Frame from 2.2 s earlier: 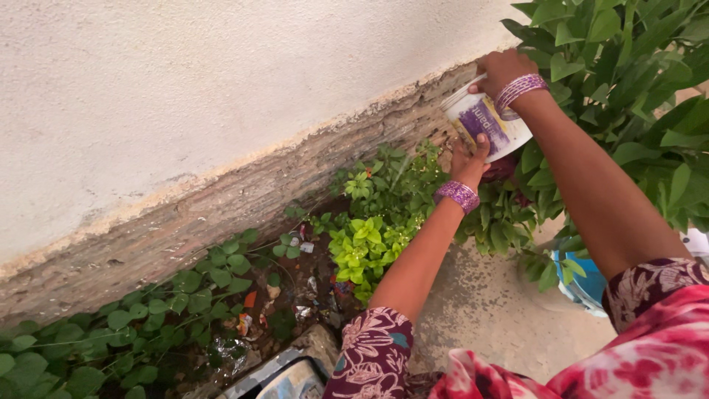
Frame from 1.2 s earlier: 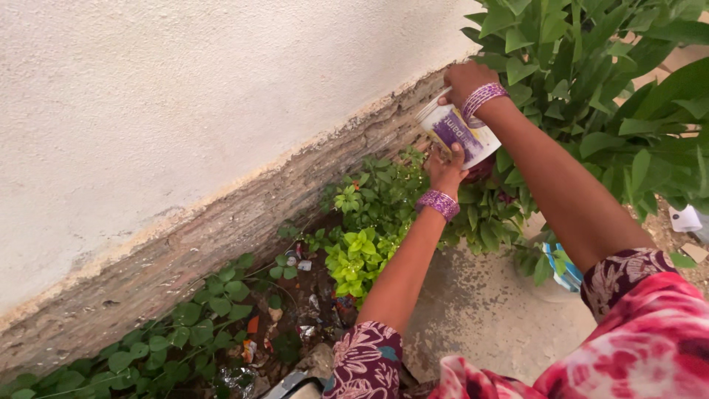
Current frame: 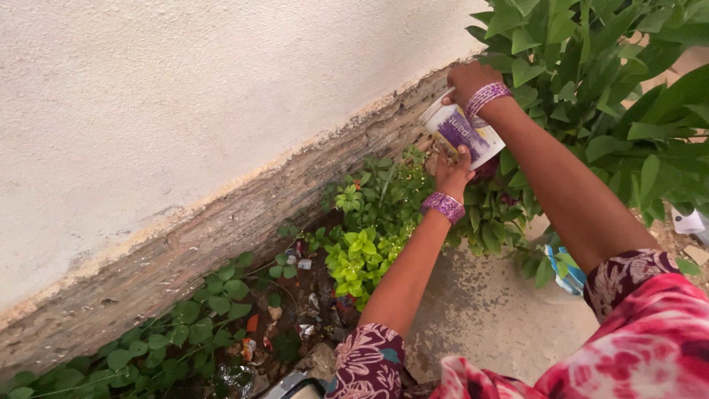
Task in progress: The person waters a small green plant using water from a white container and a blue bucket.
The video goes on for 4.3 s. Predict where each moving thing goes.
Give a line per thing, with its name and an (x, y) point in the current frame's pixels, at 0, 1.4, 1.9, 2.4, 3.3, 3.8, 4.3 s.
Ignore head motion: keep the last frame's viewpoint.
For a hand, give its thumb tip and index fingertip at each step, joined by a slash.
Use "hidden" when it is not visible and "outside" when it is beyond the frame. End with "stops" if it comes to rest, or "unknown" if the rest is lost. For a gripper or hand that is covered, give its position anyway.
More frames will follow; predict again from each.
small white paint tub with purple label: (463, 131) (464, 127) (466, 127) (472, 132) (496, 144) (504, 149) (505, 148)
left hand: (464, 145)/(450, 141) (468, 145)/(452, 140) (471, 146)/(452, 142) (479, 150)/(454, 146) (506, 167)/(491, 160) (516, 172)/(495, 159) (519, 174)/(498, 160)
right hand: (442, 103)/(453, 89) (444, 99)/(454, 84) (446, 100)/(455, 86) (450, 103)/(461, 87) (473, 117)/(483, 101) (480, 117)/(490, 103) (481, 116)/(493, 101)

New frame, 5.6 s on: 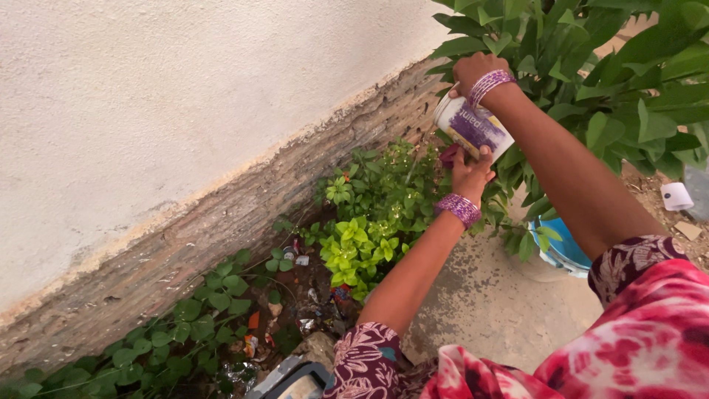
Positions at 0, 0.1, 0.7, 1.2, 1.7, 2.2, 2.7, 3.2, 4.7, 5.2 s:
small white paint tub with purple label: (474, 126) (474, 127) (474, 126) (476, 127) (476, 126) (481, 127) (487, 126) (494, 115) (451, 253) (457, 310)
left hand: (487, 145)/(472, 139) (487, 147)/(472, 141) (486, 148)/(467, 144) (487, 149)/(468, 145) (491, 151)/(468, 147) (493, 155)/(471, 147) (497, 156)/(476, 149) (503, 151)/(486, 139) (434, 249)/(425, 242) (445, 310)/(429, 300)
right hand: (450, 97)/(461, 82) (450, 97)/(462, 82) (450, 97)/(462, 84) (451, 95)/(467, 80) (451, 95)/(467, 79) (452, 93)/(466, 75) (450, 92)/(469, 77) (446, 93)/(462, 77) (470, 270)/(475, 249) (489, 337)/(491, 317)

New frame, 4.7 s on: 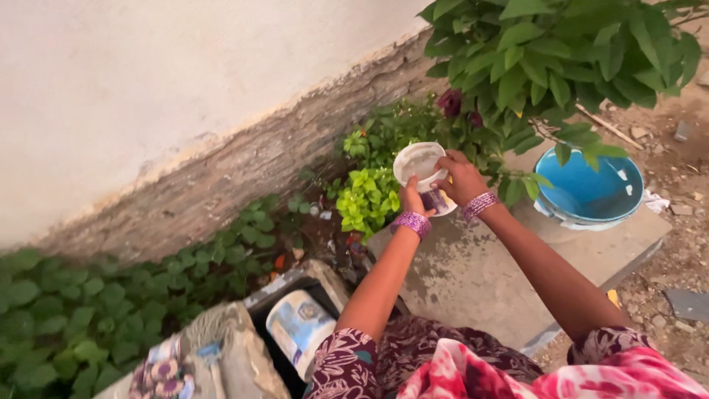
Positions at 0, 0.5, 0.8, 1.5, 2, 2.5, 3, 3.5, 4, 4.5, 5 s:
small white paint tub with purple label: (424, 177) (423, 225) (415, 239) (393, 267) (341, 322) outside outside outside outside outside outside
left hand: (412, 176)/(410, 176) (415, 229)/(408, 225) (407, 242)/(397, 234) (393, 278)/(378, 265) (352, 337)/(330, 327) outside outside outside outside outside outside
right hand: (433, 187)/(438, 167) (441, 242)/(443, 223) (435, 260)/(438, 243) (415, 293)/(415, 277) (365, 352)/(359, 335) outside outside outside outside outside outside

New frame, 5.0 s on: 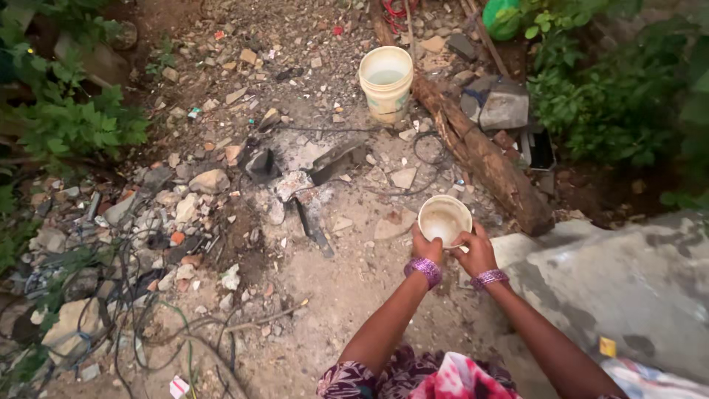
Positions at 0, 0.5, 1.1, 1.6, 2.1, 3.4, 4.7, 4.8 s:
small white paint tub with purple label: (444, 222) (412, 175) (391, 114) (391, 77) (382, 50) (400, 13) (393, 65) (393, 73)
left hand: (437, 242)/(422, 222) (406, 193)/(395, 176) (385, 133)/(376, 118) (384, 93)/(378, 79) (376, 64)/(374, 55) (397, 28)/(384, 26) (390, 73)/(389, 72) (391, 80)/(390, 77)
right hand: (452, 252)/(457, 244) (415, 201)/(422, 193) (395, 131)/(399, 125) (389, 93)/(396, 87) (380, 63)/(385, 57) (403, 19)/(408, 12) (398, 69)/(400, 66) (398, 77)/(401, 75)

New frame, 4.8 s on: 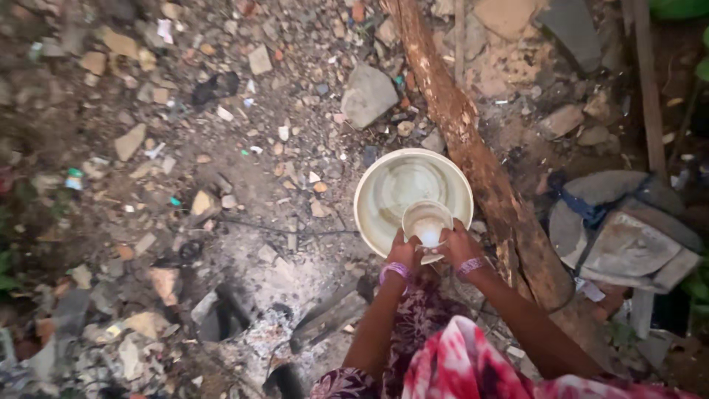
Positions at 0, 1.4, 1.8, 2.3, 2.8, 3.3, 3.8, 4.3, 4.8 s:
small white paint tub with purple label: (427, 226) (419, 211) (428, 222) (439, 234) (484, 237) (545, 279) (619, 346) outside outside
left hand: (422, 253)/(420, 240) (413, 238)/(412, 233) (423, 255)/(419, 250) (436, 274)/(430, 270) (465, 276)/(464, 272) (504, 304)/(506, 298) (560, 351)/(569, 353) outside outside
right hand: (437, 251)/(444, 243) (429, 238)/(434, 229) (441, 256)/(447, 245) (455, 271)/(461, 260) (491, 281)/(499, 270) (534, 320)/(546, 317) (581, 377)/(590, 376) outside outside

